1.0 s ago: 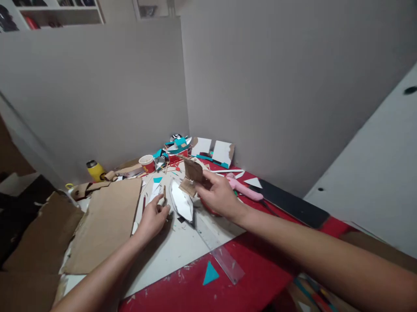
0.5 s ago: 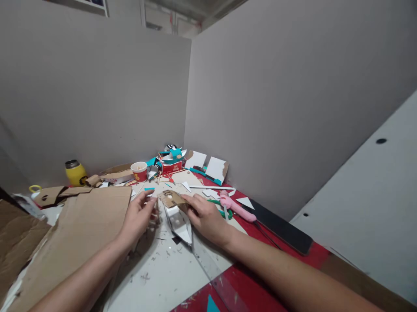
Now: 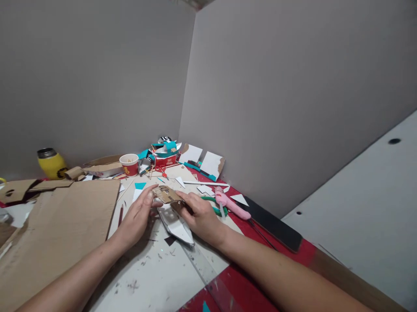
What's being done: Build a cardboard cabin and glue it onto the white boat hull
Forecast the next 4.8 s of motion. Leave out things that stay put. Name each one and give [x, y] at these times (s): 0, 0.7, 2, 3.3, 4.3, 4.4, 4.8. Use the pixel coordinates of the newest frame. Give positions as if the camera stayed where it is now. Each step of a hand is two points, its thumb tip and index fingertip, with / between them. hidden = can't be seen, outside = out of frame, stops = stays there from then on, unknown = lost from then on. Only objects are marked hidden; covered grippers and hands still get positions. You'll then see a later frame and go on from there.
curved brown printed cardboard piece: [166, 195] [167, 203] [173, 209] [172, 209] [170, 205] [170, 205] [169, 199]
white boat hull: [174, 222] [174, 222] [171, 223] [173, 219] [174, 215] [177, 214] [178, 209]
left hand: [152, 192]/[159, 185] [160, 198]/[159, 211] [164, 204]/[167, 214] [157, 215]/[167, 197] [159, 214]/[166, 196] [158, 213]/[165, 194] [157, 208]/[161, 187]
right hand: [182, 205]/[174, 193] [184, 205]/[173, 195] [175, 218]/[179, 234] [176, 221]/[182, 233] [182, 217]/[182, 225] [186, 210]/[185, 217] [193, 196]/[190, 193]

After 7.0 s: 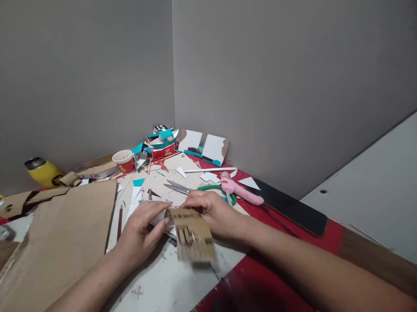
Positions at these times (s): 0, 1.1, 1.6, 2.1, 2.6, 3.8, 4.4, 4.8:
curved brown printed cardboard piece: [192, 235] [185, 190] [181, 204] [186, 223] [184, 251] [160, 245] [156, 235] [159, 243]
white boat hull: [168, 224] [181, 240] [183, 244] [181, 246] [167, 243] [185, 231] [181, 223] [183, 226]
pink hot glue gun: [240, 191] [240, 191] [240, 191] [240, 191] [240, 191] [239, 183] [292, 197] [225, 233]
left hand: [164, 218]/[172, 207] [166, 222]/[167, 223] [166, 225]/[171, 230] [164, 227]/[171, 232] [163, 234]/[176, 227] [169, 232]/[170, 229] [168, 231]/[170, 225] [168, 238]/[167, 240]
right hand: [184, 214]/[178, 218] [189, 212]/[193, 212] [183, 219]/[186, 219] [184, 222]/[183, 223] [187, 222]/[184, 226] [240, 187]/[239, 191] [272, 214]/[258, 221] [220, 249]/[194, 230]

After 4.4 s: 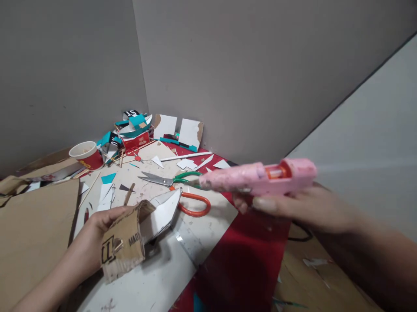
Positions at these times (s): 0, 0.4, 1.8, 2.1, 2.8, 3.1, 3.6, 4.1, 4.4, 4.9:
curved brown printed cardboard piece: [125, 241] [127, 251] [156, 232] [154, 234] [143, 238] [133, 238] [150, 250] [168, 249] [172, 245] [172, 257]
white boat hull: [155, 220] [157, 224] [153, 240] [152, 238] [155, 236] [149, 237] [158, 238] [144, 260] [147, 258] [147, 254]
pink hot glue gun: [261, 179] [198, 226] [198, 230] [198, 235] [224, 183] [214, 177] stops
left hand: [139, 234]/[141, 225] [139, 242]/[138, 245] [143, 237]/[153, 238] [141, 240]/[150, 245] [145, 243]/[145, 251] [141, 247]/[131, 256] [141, 246]/[149, 255] [141, 241]/[146, 246] [140, 241]/[140, 252] [139, 240]/[142, 248]
right hand: [243, 201]/[229, 209] [193, 245]/[166, 228] [184, 246]/[195, 251] [178, 254]/[190, 251] [217, 199]/[215, 194] [212, 187]/[213, 180] [181, 231]/[174, 219] [151, 228]/[151, 232] [152, 232]/[155, 231] [156, 232]/[153, 234]

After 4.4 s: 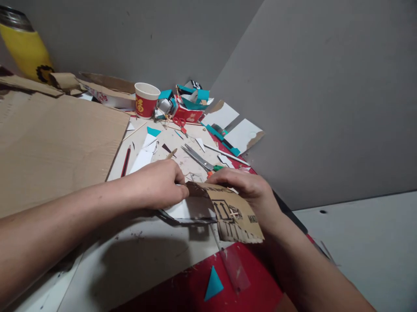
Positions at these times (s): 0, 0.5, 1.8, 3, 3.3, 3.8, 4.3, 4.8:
curved brown printed cardboard piece: [229, 212] [223, 223] [193, 193] [195, 195] [195, 193] [193, 196] [200, 196] [212, 202]
white boat hull: [189, 211] [189, 208] [184, 194] [173, 205] [174, 205] [181, 206] [187, 208] [206, 218]
left hand: [183, 194]/[178, 203] [180, 192]/[178, 201] [185, 187]/[178, 193] [169, 192]/[174, 200] [168, 192]/[175, 200] [171, 193]/[183, 198] [191, 200]/[194, 196] [215, 221]/[186, 217]
right hand: [208, 192]/[209, 192] [215, 194]/[209, 194] [261, 183]/[247, 199] [220, 203]/[224, 208] [219, 197]/[220, 202] [217, 214]/[232, 222] [221, 214]/[230, 221] [224, 218]/[223, 223]

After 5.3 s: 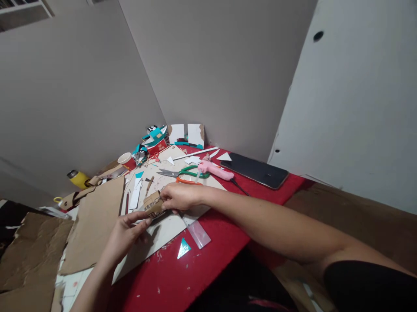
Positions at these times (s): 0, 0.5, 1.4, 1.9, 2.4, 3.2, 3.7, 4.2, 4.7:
white boat hull: [151, 214] [156, 212] [161, 209] [162, 210] [159, 211] [159, 209] stops
pink hot glue gun: [214, 169] [214, 169] [214, 169] [210, 171] [208, 169] [178, 205] stops
left hand: [154, 220]/[153, 216] [156, 218]/[158, 218] [155, 218]/[159, 219] [154, 220]/[159, 223] [151, 217]/[155, 223] [149, 214]/[155, 214] stops
right hand: [166, 209]/[168, 212] [171, 199]/[168, 202] [202, 170]/[203, 167] [211, 175]/[211, 168] [209, 178]/[210, 183] [179, 214]/[187, 211] [178, 215]/[182, 214] [179, 212]/[187, 213] [179, 214]/[182, 216]

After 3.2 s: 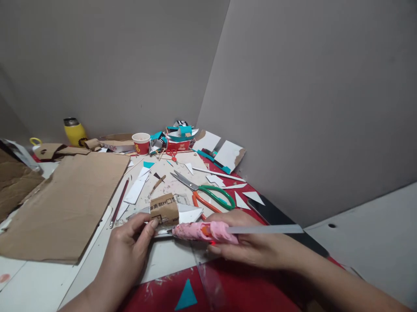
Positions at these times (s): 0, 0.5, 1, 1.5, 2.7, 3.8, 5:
curved brown printed cardboard piece: [164, 211] [165, 210] [165, 211] [165, 211] [164, 213] [167, 219] [149, 197]
white boat hull: [171, 221] [172, 219] [172, 221] [173, 221] [167, 229] [161, 227] [157, 210]
pink hot glue gun: [204, 231] [196, 230] [203, 231] [202, 231] [247, 218] stops
left hand: [157, 221]/[161, 223] [156, 226]/[159, 226] [157, 226]/[160, 227] [156, 227]/[159, 227] [158, 228]/[159, 228] [153, 241]/[151, 247] [136, 222]/[132, 218]
right hand: [210, 250]/[219, 248] [202, 247]/[204, 245] [208, 245]/[214, 249] [207, 247]/[204, 249] [178, 222]/[180, 226] [183, 235]/[176, 241] [232, 199]/[224, 201]

